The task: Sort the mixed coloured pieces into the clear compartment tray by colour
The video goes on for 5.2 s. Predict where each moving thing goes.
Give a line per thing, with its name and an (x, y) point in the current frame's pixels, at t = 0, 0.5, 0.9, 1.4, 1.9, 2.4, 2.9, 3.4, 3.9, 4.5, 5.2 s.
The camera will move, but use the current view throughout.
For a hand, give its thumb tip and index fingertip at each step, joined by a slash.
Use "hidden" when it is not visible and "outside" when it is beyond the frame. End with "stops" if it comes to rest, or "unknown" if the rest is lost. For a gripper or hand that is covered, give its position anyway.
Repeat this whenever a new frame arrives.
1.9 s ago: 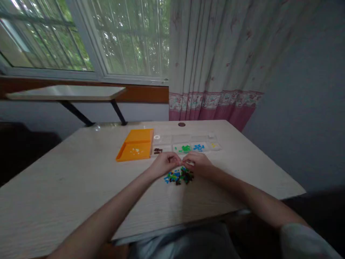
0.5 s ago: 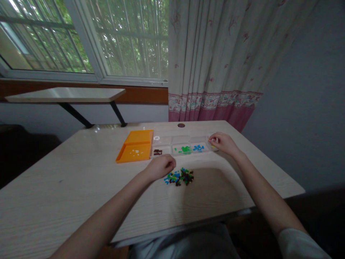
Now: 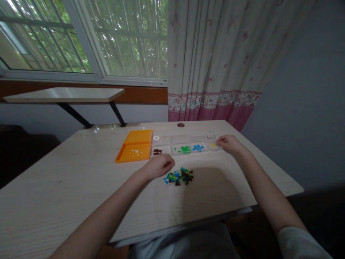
small cream piece: hidden hidden hidden (180, 162) (181, 161) (180, 159) (183, 159) (182, 160) (181, 161) (181, 160) (171, 148)
left hand: (172, 166)/(174, 167) (172, 166)/(173, 167) (174, 166)/(174, 167) (180, 163)/(180, 164) (182, 162)/(181, 165) (180, 161)/(180, 163) (172, 159)/(171, 161) (174, 164)/(175, 164) (180, 162)/(180, 164) (180, 162)/(180, 162) (169, 150)/(170, 149)
right hand: (218, 143)/(217, 144) (197, 153)/(195, 153) (187, 164)/(186, 164) (184, 164)/(182, 162) (184, 162)/(183, 162) (185, 162)/(183, 161) (186, 161)/(184, 161) (186, 162)/(184, 162) (183, 163)/(182, 162) (184, 162)/(183, 162) (186, 168)/(180, 166)

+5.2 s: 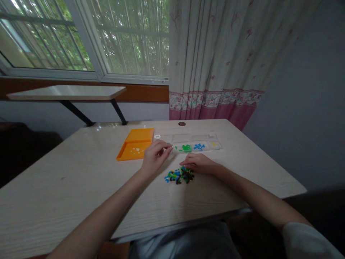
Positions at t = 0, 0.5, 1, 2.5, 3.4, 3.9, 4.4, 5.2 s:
small cream piece: (172, 147) (151, 142) (134, 145) hidden hidden hidden hidden hidden
small green piece: hidden hidden (184, 165) (192, 151) (191, 147) hidden hidden hidden
left hand: (171, 149)/(171, 148) (150, 145)/(150, 146) (134, 147)/(134, 147) (167, 168)/(168, 170) (168, 170)/(170, 172) (168, 171)/(171, 172) (174, 165)/(175, 167) (183, 163)/(180, 165)
right hand: (187, 167)/(181, 165) (186, 168)/(183, 167) (187, 167)/(185, 166) (193, 151)/(192, 151) (194, 148)/(192, 147) (194, 147)/(191, 145) (185, 161)/(183, 160) (184, 164)/(183, 163)

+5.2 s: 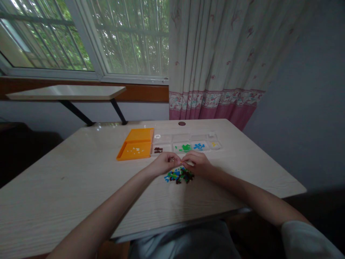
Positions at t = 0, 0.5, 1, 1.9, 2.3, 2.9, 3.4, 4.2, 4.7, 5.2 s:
small yellow piece: (181, 162) (187, 156) (188, 155) (215, 141) (211, 139) hidden hidden hidden hidden hidden
small yellow piece: hidden hidden hidden hidden hidden hidden (181, 161) (181, 163) (184, 161) (190, 152)
left hand: (183, 163)/(180, 165) (171, 164)/(171, 166) (170, 168)/(172, 170) (171, 167)/(171, 170) (168, 167)/(170, 169) (172, 167)/(173, 169) (183, 161)/(180, 164) (184, 164)/(180, 165) (177, 165)/(176, 167) (171, 168)/(173, 170)
right hand: (184, 164)/(183, 163) (189, 157)/(188, 157) (190, 156)/(189, 156) (217, 142)/(217, 143) (213, 141)/(212, 141) (186, 164)/(185, 164) (184, 163)/(183, 162) (184, 165)/(184, 164) (186, 161)/(186, 161) (192, 154)/(192, 153)

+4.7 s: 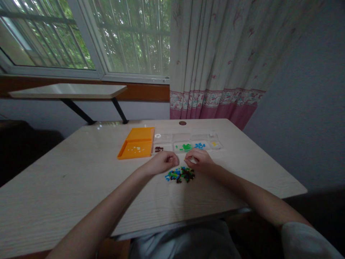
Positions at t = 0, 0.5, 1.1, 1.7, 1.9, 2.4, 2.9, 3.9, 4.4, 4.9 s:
small yellow piece: (185, 160) (191, 152) (210, 138) hidden hidden hidden hidden hidden hidden hidden
left hand: (178, 164)/(177, 166) (172, 167)/(174, 170) (172, 167)/(173, 169) (172, 167)/(173, 168) (172, 167)/(172, 169) (171, 167)/(173, 168) (174, 166)/(176, 169) (181, 161)/(182, 161) stops
right hand: (187, 160)/(187, 160) (193, 153)/(192, 152) (212, 140)/(211, 139) (221, 140)/(220, 141) (217, 139)/(216, 139) (192, 159)/(190, 159) (186, 164)/(184, 164) stops

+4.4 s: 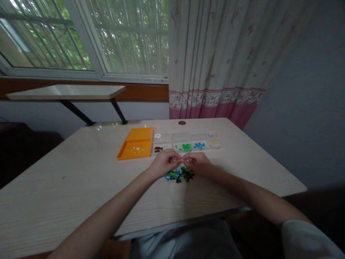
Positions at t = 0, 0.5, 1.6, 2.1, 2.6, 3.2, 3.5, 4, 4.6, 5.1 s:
small cream piece: (182, 159) (182, 160) (140, 142) hidden hidden hidden hidden hidden hidden hidden
small green piece: hidden hidden hidden hidden hidden (183, 160) (182, 160) (181, 159) (191, 151) (191, 148)
left hand: (181, 161)/(181, 161) (182, 162)/(180, 162) (139, 146)/(139, 146) (132, 146)/(132, 147) (174, 160)/(177, 161) (183, 163)/(182, 163) (181, 162)/(181, 164) (180, 162)/(182, 161) (170, 166)/(167, 168) (172, 165)/(169, 168)
right hand: (184, 161)/(183, 161) (183, 163)/(183, 162) (188, 164)/(185, 163) (187, 163)/(185, 162) (187, 161)/(184, 160) (186, 163)/(184, 161) (185, 163)/(183, 160) (184, 162)/(183, 160) (192, 153)/(191, 152) (193, 150)/(191, 149)

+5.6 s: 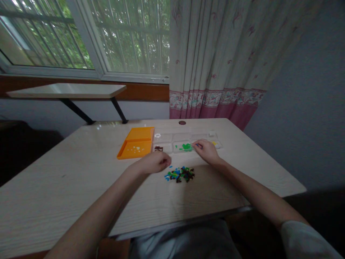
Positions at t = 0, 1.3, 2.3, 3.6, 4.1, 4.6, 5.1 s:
small blue piece: (170, 167) (181, 162) (192, 148) hidden hidden hidden hidden
small blue piece: hidden hidden hidden hidden (182, 161) (184, 159) (194, 146)
left hand: (166, 165)/(169, 167) (179, 163)/(179, 164) (176, 166)/(174, 167) (173, 165)/(175, 165) (180, 162)/(180, 164) (180, 164)/(180, 164) (177, 166)/(177, 169)
right hand: (194, 146)/(193, 146) (183, 164)/(182, 163) (195, 149)/(193, 148) (188, 160)/(186, 160) (184, 164)/(183, 162) (186, 160)/(186, 160) (196, 148)/(194, 147)

